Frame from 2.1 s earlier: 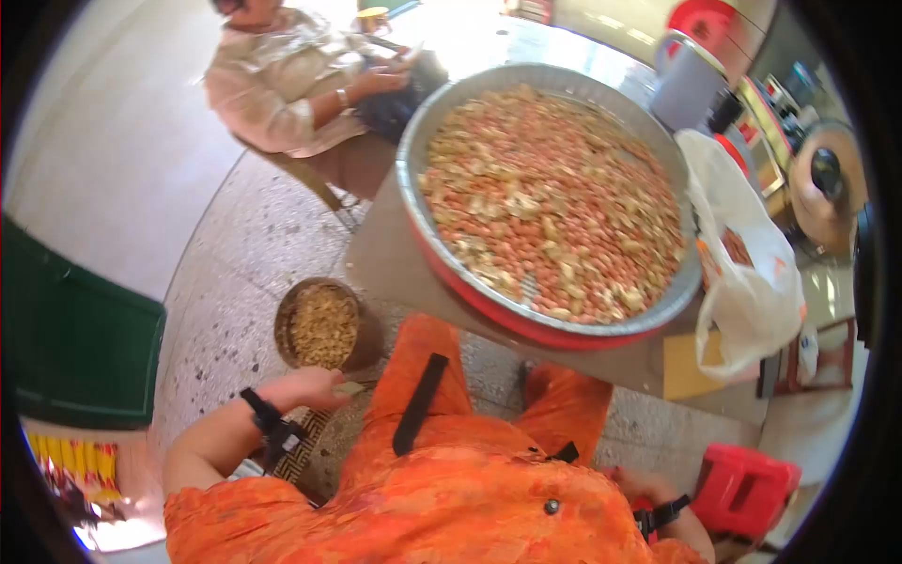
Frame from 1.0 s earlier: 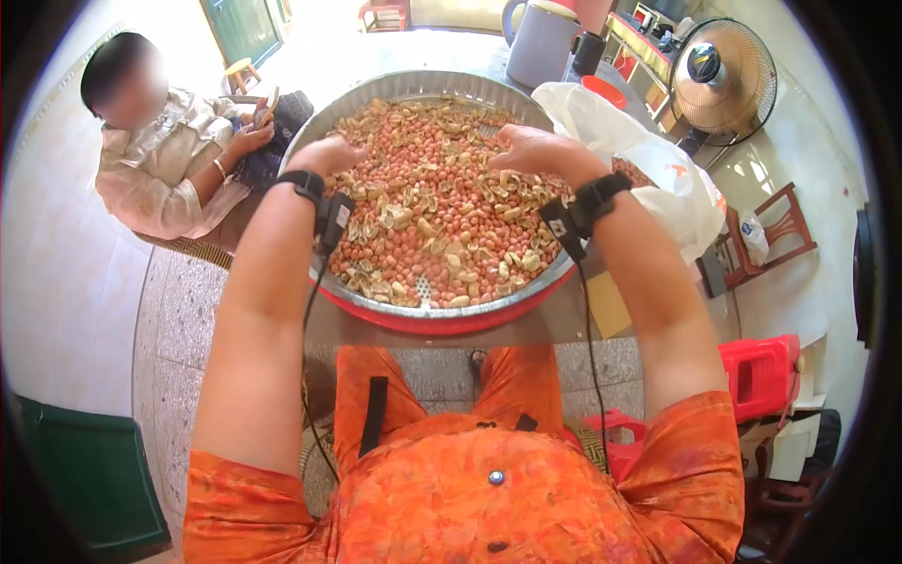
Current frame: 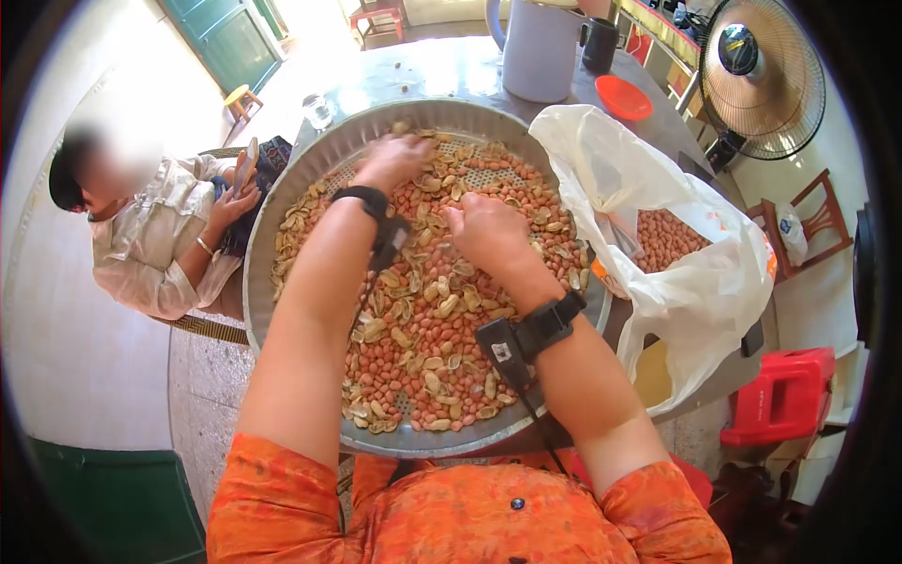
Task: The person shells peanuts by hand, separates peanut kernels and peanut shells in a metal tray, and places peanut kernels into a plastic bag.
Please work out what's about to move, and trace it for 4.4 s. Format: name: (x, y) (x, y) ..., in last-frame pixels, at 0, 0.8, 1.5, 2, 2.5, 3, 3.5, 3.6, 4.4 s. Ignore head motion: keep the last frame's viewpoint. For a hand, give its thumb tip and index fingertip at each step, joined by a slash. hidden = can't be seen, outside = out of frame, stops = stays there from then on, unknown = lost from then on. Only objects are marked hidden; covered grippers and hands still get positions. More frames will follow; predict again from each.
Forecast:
peanut pod: hidden hidden hidden hidden hidden hidden (401, 251) (404, 250) (413, 213)
left hand: (429, 148)/(418, 136) (404, 238)/(392, 216) (392, 274)/(393, 250) (389, 248)/(394, 237) (362, 221)/(371, 208) (351, 214)/(358, 208) (399, 254)/(400, 241) (402, 260)/(403, 246) (409, 222)/(408, 208)
right hand: (453, 208)/(470, 210) (449, 219)/(454, 213) (407, 275)/(393, 246) (434, 228)/(430, 225) (432, 216)/(411, 190) (466, 205)/(445, 190) (443, 187)/(444, 200) (439, 190)/(440, 203) (421, 193)/(418, 215)

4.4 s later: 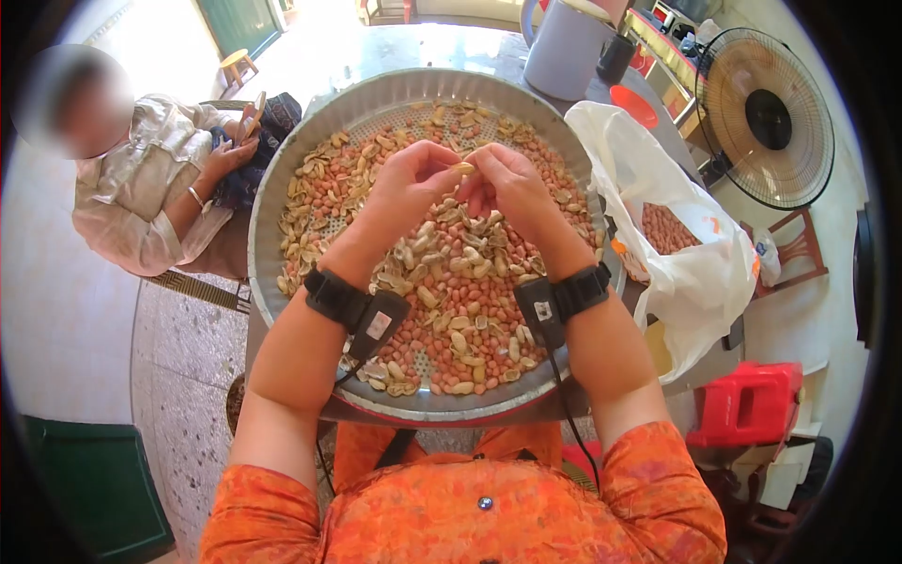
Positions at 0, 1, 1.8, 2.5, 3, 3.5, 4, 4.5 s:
peanut pod: (465, 168) (451, 160) (453, 161) (445, 166) (449, 159) hidden hidden hidden
left hand: (462, 174)/(460, 162) (451, 160)/(451, 154) (454, 156)/(471, 150) (439, 152)/(455, 150) (443, 149)/(438, 146) (425, 155)/(427, 153) (423, 173)/(432, 170) (435, 179)/(439, 177)
right hand: (477, 150)/(468, 171) (464, 150)/(450, 158) (459, 146)/(447, 159) (455, 151)/(442, 168) (463, 148)/(448, 157) (474, 159)/(473, 162) (484, 197)/(481, 190) (478, 215)/(481, 205)

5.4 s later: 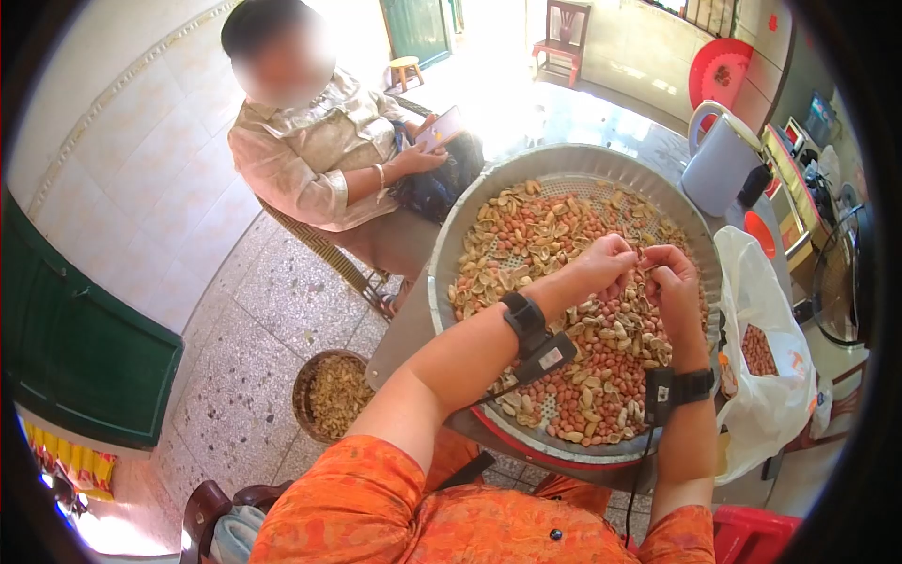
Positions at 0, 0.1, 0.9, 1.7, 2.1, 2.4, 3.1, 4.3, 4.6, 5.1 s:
left hand: (639, 251)/(632, 261) (631, 243)/(629, 254) (613, 260)/(610, 255) (604, 257)/(601, 255) (631, 354)/(637, 339) (603, 279)/(596, 264) (573, 245)/(563, 226) (585, 224)/(578, 217) (582, 241)/(583, 233) (608, 236)/(594, 232)
right hand: (656, 267)/(647, 249) (655, 264)/(647, 251) (639, 290)/(642, 276) (663, 267)/(662, 261) (659, 266)/(663, 265) (662, 261)/(662, 260) (581, 350)/(577, 291) (660, 256)/(660, 265) (653, 264)/(649, 261) (652, 267)/(643, 261)

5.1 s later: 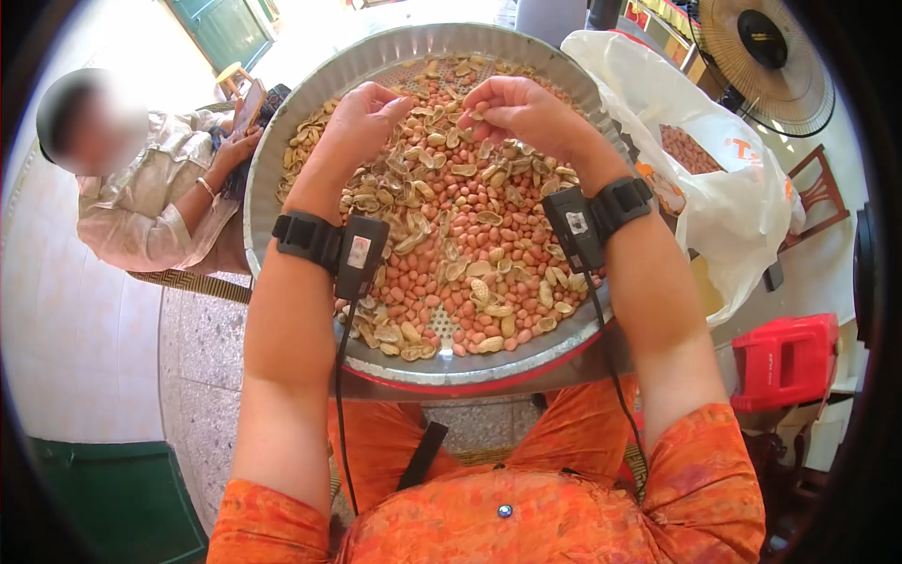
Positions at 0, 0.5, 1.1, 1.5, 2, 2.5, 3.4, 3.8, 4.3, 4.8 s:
left hand: (409, 100)/(398, 108) (378, 113)/(367, 85) (461, 147)/(464, 123) (328, 133)/(321, 123) (385, 127)/(393, 122) (404, 137)/(417, 129) (374, 140)/(377, 132) (400, 151)/(398, 146) (384, 128)/(383, 129) (415, 144)/(414, 137)
right hand: (480, 104)/(469, 104) (491, 104)/(480, 88) (502, 135)/(518, 102) (475, 173)/(468, 118) (455, 170)/(449, 147) (499, 110)/(488, 93) (506, 121)/(501, 105) (478, 151)/(475, 143) (473, 103)/(461, 115) (454, 111)/(443, 132)

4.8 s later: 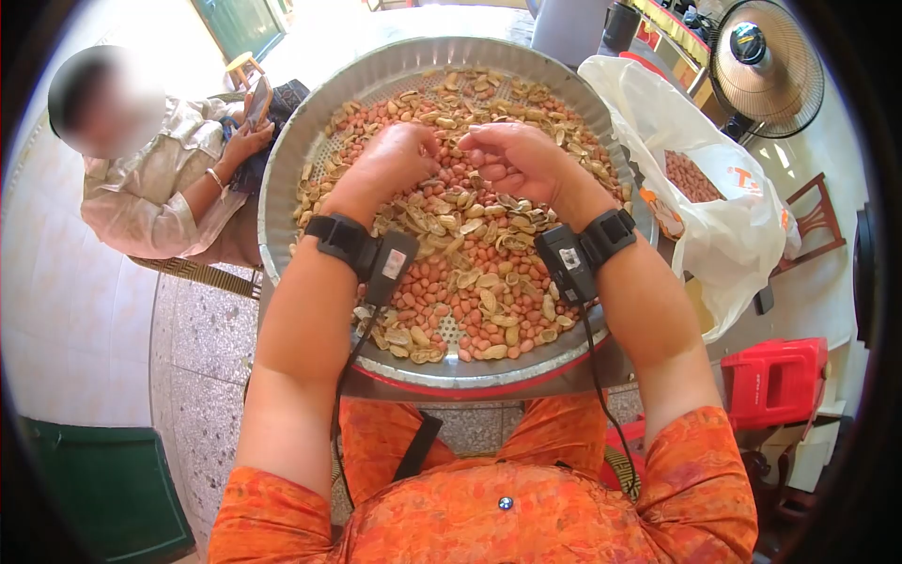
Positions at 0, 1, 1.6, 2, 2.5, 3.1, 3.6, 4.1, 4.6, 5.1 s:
left hand: (433, 155)/(432, 147) (442, 169)/(450, 166) (417, 152)/(410, 142) (413, 149)/(408, 148) (428, 142)/(427, 123) (440, 140)/(441, 133) (407, 176)/(406, 170) (438, 164)/(431, 157) (411, 156)/(406, 154) (421, 149)/(419, 142)
right hand: (475, 127)/(463, 146) (485, 119)/(479, 129) (477, 113)/(465, 146) (477, 126)/(468, 139) (471, 126)/(459, 155) (472, 127)/(459, 153) (483, 114)/(461, 141) (472, 125)/(462, 139) (473, 127)/(465, 135) (470, 132)/(465, 149)

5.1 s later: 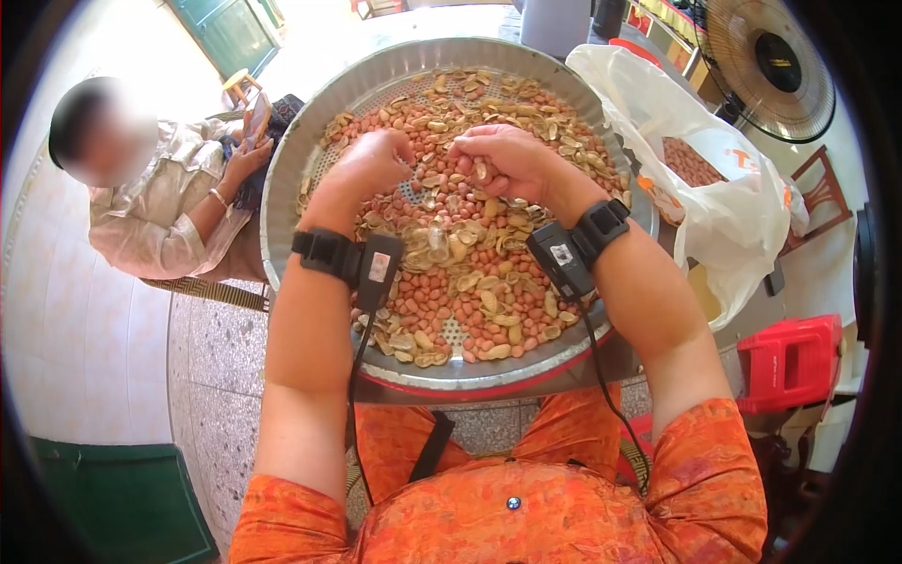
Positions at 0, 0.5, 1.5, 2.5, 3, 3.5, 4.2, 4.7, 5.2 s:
handful of peanut kernels: (478, 168) (483, 158) (480, 160) (488, 157) (495, 143) (483, 156) (480, 158) (500, 132) (512, 134)
left hand: (414, 156)/(411, 149) (415, 155)/(414, 135) (410, 188)/(407, 181) (405, 141)/(409, 138) (445, 184)/(438, 176) (445, 179)/(440, 173) (450, 187)/(445, 179) (450, 182)/(444, 175) (441, 188)/(442, 179)
right hand: (459, 135)/(456, 153) (464, 122)/(463, 139) (482, 100)/(452, 142) (469, 115)/(468, 130) (481, 95)/(473, 112) (465, 113)/(464, 130) (460, 125)/(455, 137) (480, 93)/(479, 104) (508, 97)/(502, 101)

